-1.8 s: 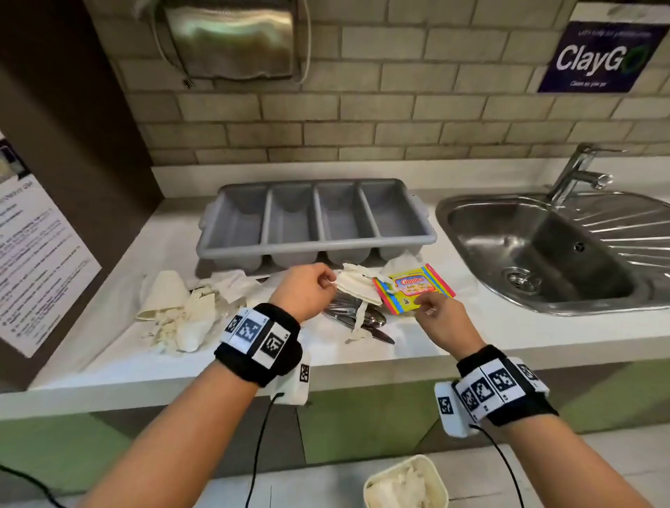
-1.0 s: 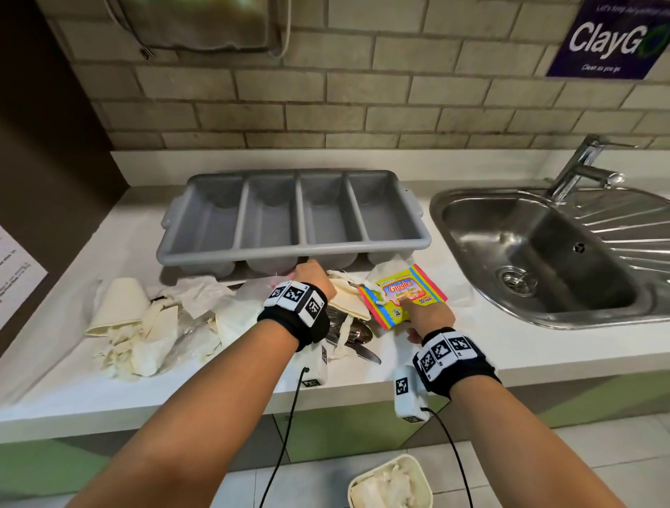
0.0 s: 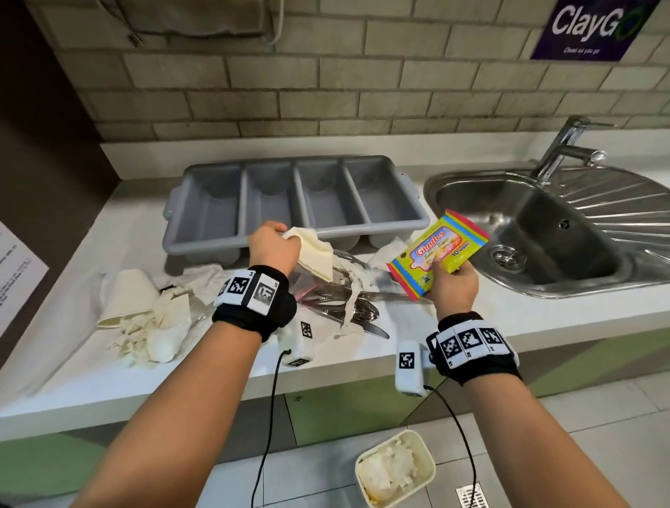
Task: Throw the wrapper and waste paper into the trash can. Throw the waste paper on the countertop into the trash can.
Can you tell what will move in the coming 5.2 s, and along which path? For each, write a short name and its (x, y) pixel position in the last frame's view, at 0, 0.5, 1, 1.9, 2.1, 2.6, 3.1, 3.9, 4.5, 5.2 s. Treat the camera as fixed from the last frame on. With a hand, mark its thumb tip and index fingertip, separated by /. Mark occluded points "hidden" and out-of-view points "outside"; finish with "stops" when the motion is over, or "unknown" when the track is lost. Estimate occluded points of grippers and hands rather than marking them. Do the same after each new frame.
yellow wipes wrapper: (437, 251) (451, 315) (460, 451) (414, 471) stops
cream paper piece: (312, 252) (347, 317) (374, 469) (377, 478) (381, 468) (388, 466) stops
flattened cream paper cup: (244, 309) (244, 309) (244, 309) (244, 309) (244, 309) (244, 309) (244, 309) (244, 309) (262, 310) (258, 293)
large translucent sheet: (269, 284) (269, 284) (269, 284) (269, 284) (269, 284) (269, 284) (269, 284) (285, 285) (245, 271) (290, 260)
left hand: (287, 237)/(287, 226) (312, 325)/(327, 308) (352, 463)/(366, 456) (373, 478)/(368, 475) (379, 468)/(374, 464) (387, 477)/(390, 473) (431, 382)/(431, 369) (232, 303)/(226, 287) (274, 330)/(242, 285) (237, 289)/(232, 281)
right hand: (434, 260)/(433, 257) (457, 348)/(456, 338) (479, 477)/(467, 454) (421, 482)/(419, 474) (412, 476)/(413, 472) (443, 477)/(437, 468) (493, 416)/(483, 403) (308, 283)/(303, 265) (264, 291)/(262, 276) (306, 242)/(294, 239)

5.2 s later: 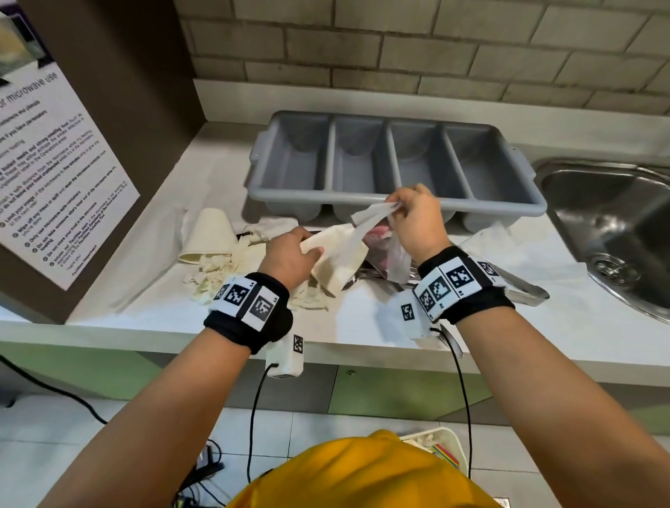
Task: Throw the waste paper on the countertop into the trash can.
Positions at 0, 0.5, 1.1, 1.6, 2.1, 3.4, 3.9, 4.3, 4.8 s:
flattened cream paper cup: (335, 257) (348, 219) (549, 382) (487, 460) (431, 462) (416, 455) stops
large translucent sheet: (366, 228) (463, 206) (644, 385) (524, 453) (448, 473) (428, 453) (441, 446) stops
left hand: (318, 247)/(312, 239) (328, 227)/(319, 210) (518, 390)/(516, 363) (476, 464)/(482, 436) (424, 469)/(425, 455) (408, 474)/(408, 460) (424, 471)/(425, 465) (486, 470)/(487, 463) (556, 420)/(555, 406)
right hand: (401, 208)/(387, 203) (503, 183)/(515, 171) (655, 373)/outside (543, 456)/(550, 442) (459, 468)/(447, 461) (426, 472)/(429, 456) (464, 485)/(458, 470) outside/(541, 491) (629, 471)/(615, 450)

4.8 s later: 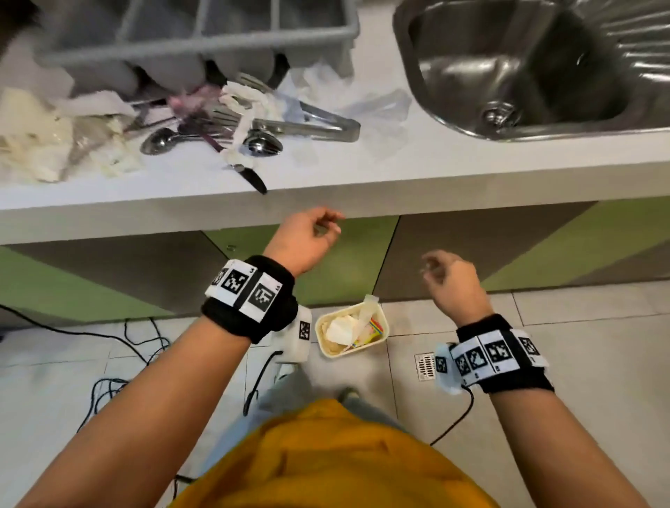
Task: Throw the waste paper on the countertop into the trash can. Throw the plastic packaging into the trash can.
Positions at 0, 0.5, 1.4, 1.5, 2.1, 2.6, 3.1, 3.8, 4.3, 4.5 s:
translucent plastic strip: (319, 86) (319, 86) (319, 86) (306, 85) (298, 58) (329, 74) (341, 268) (348, 316) (348, 323) (350, 325)
translucent plastic wrapper: (379, 107) (379, 107) (379, 107) (359, 116) (363, 6) (392, 67) (376, 258) (362, 313) (359, 319) (360, 330)
left hand: (335, 229)/(343, 221) (246, 95)/(254, 82) (281, 97)/(291, 93) (280, 90)/(286, 88) (253, 25)/(256, 25) (269, 86)/(271, 57) (314, 290)/(313, 289) (329, 328)/(330, 324) (335, 324)/(339, 324) (339, 336)/(341, 331)
right hand: (423, 272)/(420, 259) (349, 98)/(344, 88) (376, 123)/(361, 118) (381, 115)/(367, 120) (409, 63)/(393, 63) (416, 142)/(391, 123) (384, 292)/(367, 289) (352, 336)/(347, 338) (353, 335)/(350, 333) (347, 347)/(352, 335)

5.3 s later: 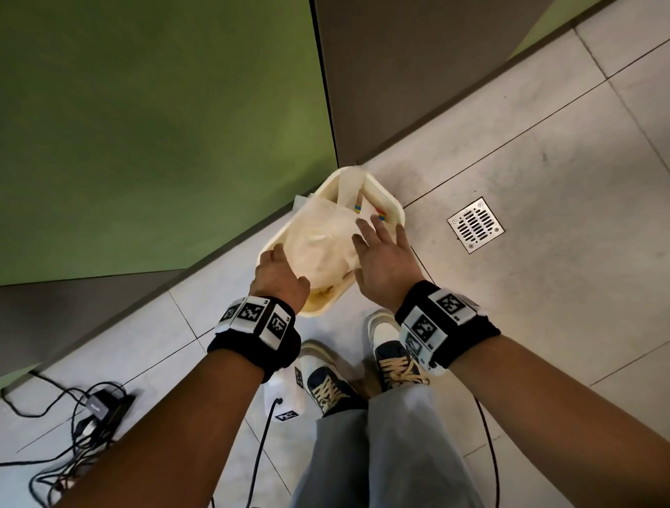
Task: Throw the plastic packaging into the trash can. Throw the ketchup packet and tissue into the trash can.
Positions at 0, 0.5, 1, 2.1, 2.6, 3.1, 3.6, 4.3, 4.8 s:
translucent plastic strip: (317, 236) (307, 240) (306, 241) (296, 309) (296, 309) hidden hidden hidden hidden
translucent plastic wrapper: (340, 225) (344, 222) (342, 225) (315, 290) (315, 290) hidden hidden hidden hidden
left hand: (300, 277)/(275, 242) (327, 284)/(312, 247) (323, 275)/(322, 271) unknown
right hand: (357, 266)/(357, 237) (340, 263)/(353, 226) (335, 268)/(350, 256) unknown

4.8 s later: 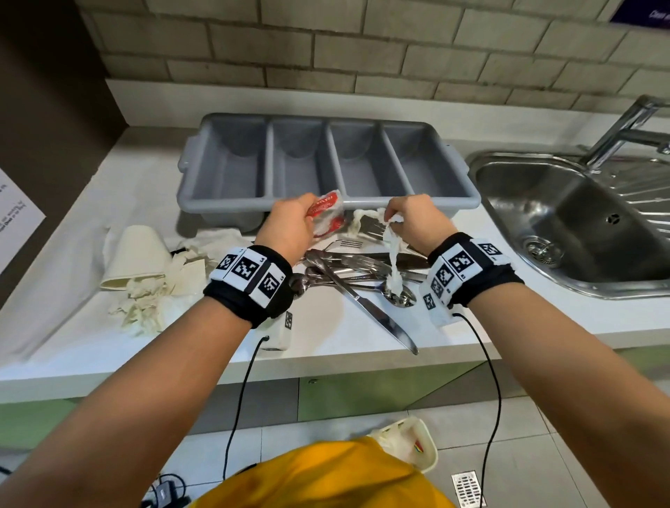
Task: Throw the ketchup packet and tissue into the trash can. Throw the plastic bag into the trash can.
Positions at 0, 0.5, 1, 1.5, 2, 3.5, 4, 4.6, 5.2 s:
red and clear ketchup packet: (327, 213) (348, 190) (521, 273) (507, 424) (426, 445) (412, 459) stops
twisted white tissue: (392, 246) (422, 217) (544, 283) (543, 430) (439, 461) (417, 441) stops
left hand: (310, 217)/(319, 207) (334, 201)/(336, 183) (478, 271)/(477, 249) (484, 425)/(476, 408) (408, 444)/(412, 436) (384, 471)/(389, 454) (425, 463)/(426, 454) (551, 400)/(545, 388) (441, 294)/(439, 284)
right hand: (397, 221)/(387, 219) (442, 203)/(434, 198) (565, 272)/(571, 262) (540, 413)/(553, 408) (451, 456)/(446, 448) (425, 464)/(424, 454) (466, 477)/(463, 463) (595, 415)/(586, 396) (544, 311)/(530, 298)

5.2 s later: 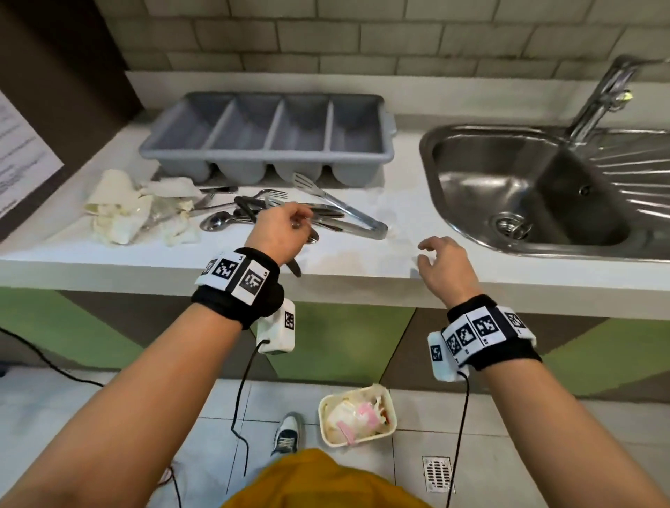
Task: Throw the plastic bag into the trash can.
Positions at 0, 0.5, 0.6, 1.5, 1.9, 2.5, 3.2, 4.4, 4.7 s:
white napkin with clear plastic: (171, 191) (171, 191) (172, 191) (181, 192) (197, 182) (227, 130) (357, 306) (349, 410) (350, 408)
small clear plastic bag: (403, 251) (392, 227) (389, 221) (368, 176) (329, 182) (335, 190) (411, 350) hidden hidden
left hand: (302, 219)/(308, 214) (209, 191)/(211, 178) (201, 197)/(197, 181) (159, 202)/(170, 189) (171, 176)/(168, 169) (197, 129)/(193, 117) (354, 323)/(347, 303) (347, 410)/(347, 402) (347, 419)/(348, 413)
right hand: (425, 253)/(420, 243) (390, 232)/(375, 211) (392, 231)/(377, 218) (380, 186)/(379, 184) (339, 186)/(338, 187) (349, 192)/(345, 190) (423, 351)/(423, 340) (368, 418)/(364, 414) (360, 427)/(361, 422)

